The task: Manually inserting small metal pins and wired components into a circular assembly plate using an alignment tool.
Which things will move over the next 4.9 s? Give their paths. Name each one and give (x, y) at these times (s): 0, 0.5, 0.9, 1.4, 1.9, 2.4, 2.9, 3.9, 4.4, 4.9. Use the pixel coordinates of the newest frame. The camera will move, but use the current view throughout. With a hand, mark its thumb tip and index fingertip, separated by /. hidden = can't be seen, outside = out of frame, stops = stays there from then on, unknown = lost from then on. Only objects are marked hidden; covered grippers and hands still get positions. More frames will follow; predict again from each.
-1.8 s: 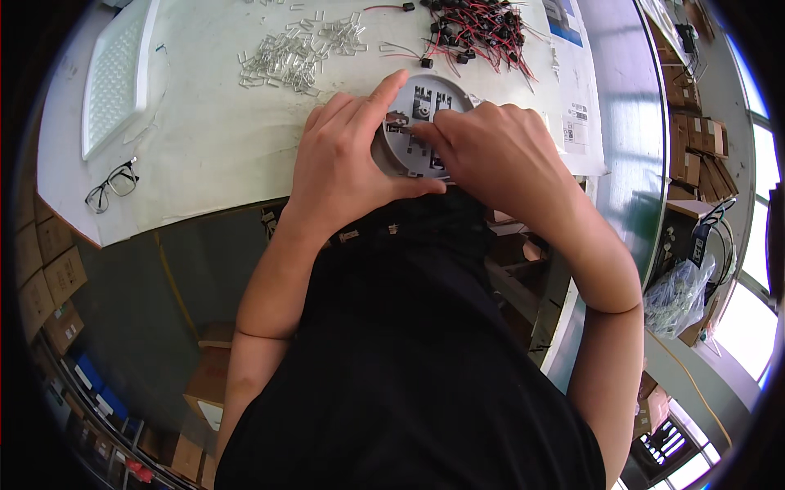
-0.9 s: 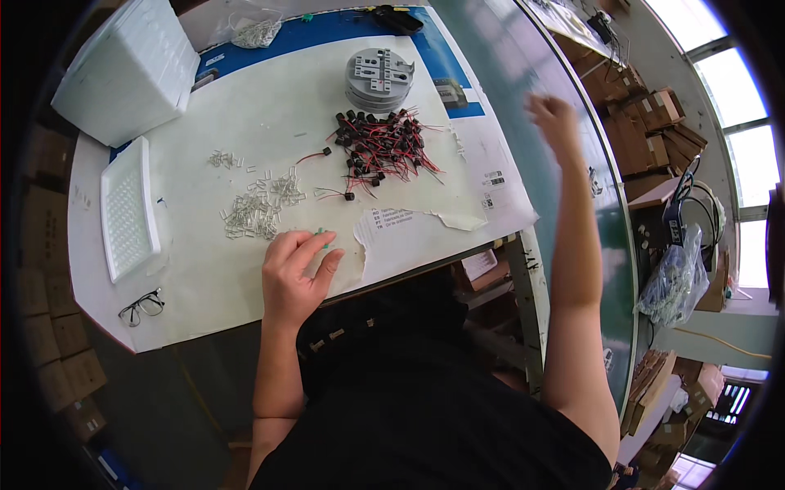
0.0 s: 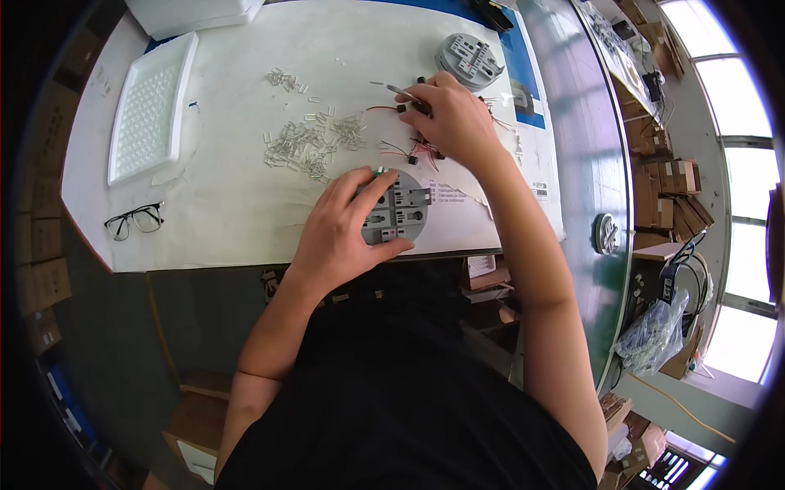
slim metal alignment tool: (407, 98) (462, 205) (475, 221) (475, 216) (467, 221) (411, 222) (470, 197) (405, 92) (420, 140) (444, 162)
small green block: (380, 171) (382, 180) hidden hidden hidden hidden hidden hidden (371, 202) (368, 193)
black component with red and black wires: (401, 108) (425, 192) (426, 213) (422, 218) (422, 213) stops
left hand: (403, 242)/(392, 175) (392, 193)/(390, 168) (408, 208)/(405, 205) (401, 215)/(394, 216) (402, 218)/(393, 219) (395, 208)/(390, 189) (398, 206)/(391, 175) (365, 210)/(362, 189) (373, 209)/(374, 189) (370, 201)/(372, 176)
right hand: (410, 115)/(415, 105) (428, 199)/(428, 181) (424, 222)/(430, 202) (420, 230)/(426, 209) (424, 220)/(426, 204) (428, 216)/(420, 205) (465, 175)/(433, 204) (393, 125)/(392, 115) (403, 165)/(416, 144) (427, 169)/(439, 174)

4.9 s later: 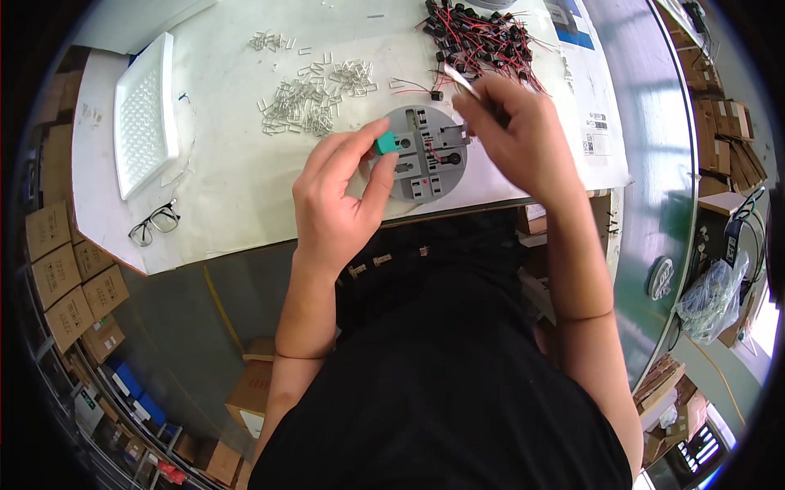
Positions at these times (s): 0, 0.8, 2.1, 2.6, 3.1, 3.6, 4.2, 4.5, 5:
round gray assembly plate: (422, 153) (422, 153) (414, 149) (411, 150) (410, 153) (414, 148) (677, 155) (685, 212) (685, 212)
slim metal alignment tool: (476, 94) (482, 96) (414, 160) (412, 161) (403, 163) (413, 152) (671, 191) (651, 128) outside
small green block: (386, 143) (421, 115) hidden hidden hidden hidden hidden hidden (346, 145)
left hand: (391, 152)/(386, 123) (422, 138)/(429, 85) (415, 204)/(375, 106) (415, 204)/(376, 105) (418, 202)/(380, 108) (408, 193)/(379, 106) (360, 152)/(364, 138) (362, 156)/(362, 143) (354, 151)/(348, 129)
right hand: (456, 105)/(473, 109) (479, 103)/(470, 119) (429, 162)/(461, 164) (428, 162)/(457, 163) (422, 166)/(445, 163) (423, 168)/(448, 163) (687, 162)/(679, 166) (685, 125)/(680, 131) outside

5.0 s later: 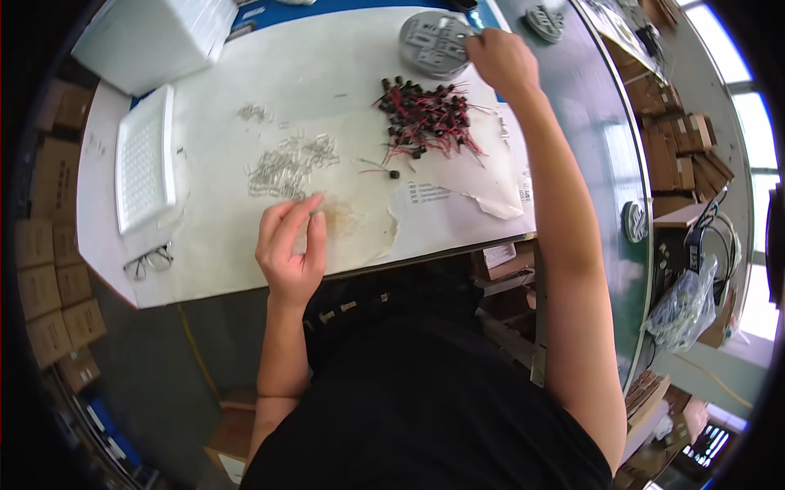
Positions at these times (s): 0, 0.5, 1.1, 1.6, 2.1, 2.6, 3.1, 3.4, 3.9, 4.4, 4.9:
round gray assembly plate: (437, 42) (353, 226) (348, 226) (358, 216) (362, 216) (334, 229) (318, 252) (363, 220) stops
slim metal alignment tool: (471, 31) (414, 163) (428, 214) (391, 213) (440, 193) (448, 163) (344, 167) (400, 133) (383, 145) (447, 161) (483, 169)
small green block: (314, 209) (326, 203) hidden hidden (336, 185) (303, 200) (284, 220) (336, 191) (334, 191) (352, 193) (364, 190)
black component with red and black wires: (394, 174) (393, 175) (378, 212) (382, 215) (385, 217) (358, 234) (342, 260) (387, 224) (388, 224) (386, 224) hidden
left hand: (320, 214)/(315, 196) (368, 267)/(342, 200) (370, 220)/(372, 214) (355, 230)/(352, 218) (369, 219)/(351, 190) (371, 258)/(316, 200) (348, 285)/(298, 221) (382, 256)/(352, 193) (385, 255)/(346, 190) (357, 201)/(353, 183) (366, 212)/(369, 163)
right hand: (468, 39)/(483, 47) (397, 177)/(406, 164) (385, 220)/(379, 201) (401, 219)/(389, 207) (416, 172)/(405, 211) (444, 123)/(428, 160) (359, 177)/(349, 164) (384, 169)/(385, 154) (375, 175)/(390, 163) (415, 161)/(420, 168) (458, 163)/(449, 177)

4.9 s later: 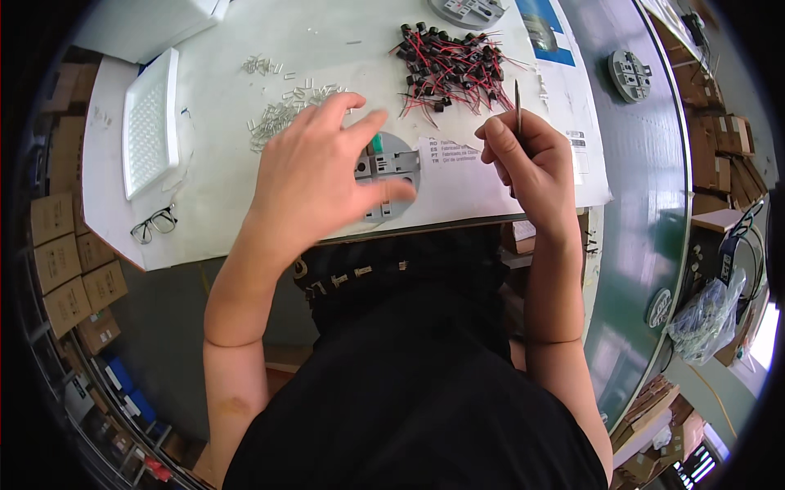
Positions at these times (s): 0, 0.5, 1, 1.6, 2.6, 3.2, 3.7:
slim metal alignment tool: (518, 129) (429, 160) (391, 177) (387, 178) (372, 170) (383, 177) (380, 174)
small green block: (377, 145) (416, 179) hidden hidden hidden hidden hidden
left hand: (378, 169)/(383, 114) (405, 211)/(359, 153) (404, 223)/(356, 133) (406, 221)/(360, 133) (408, 219)/(359, 133) (405, 219)/(360, 133) (401, 214)/(357, 130)
right hand: (488, 118)/(477, 134) (434, 155)/(452, 176) (405, 179)/(442, 190) (398, 177)/(434, 189) (387, 175)/(420, 179) (392, 178)/(428, 186) (390, 179)/(413, 181)

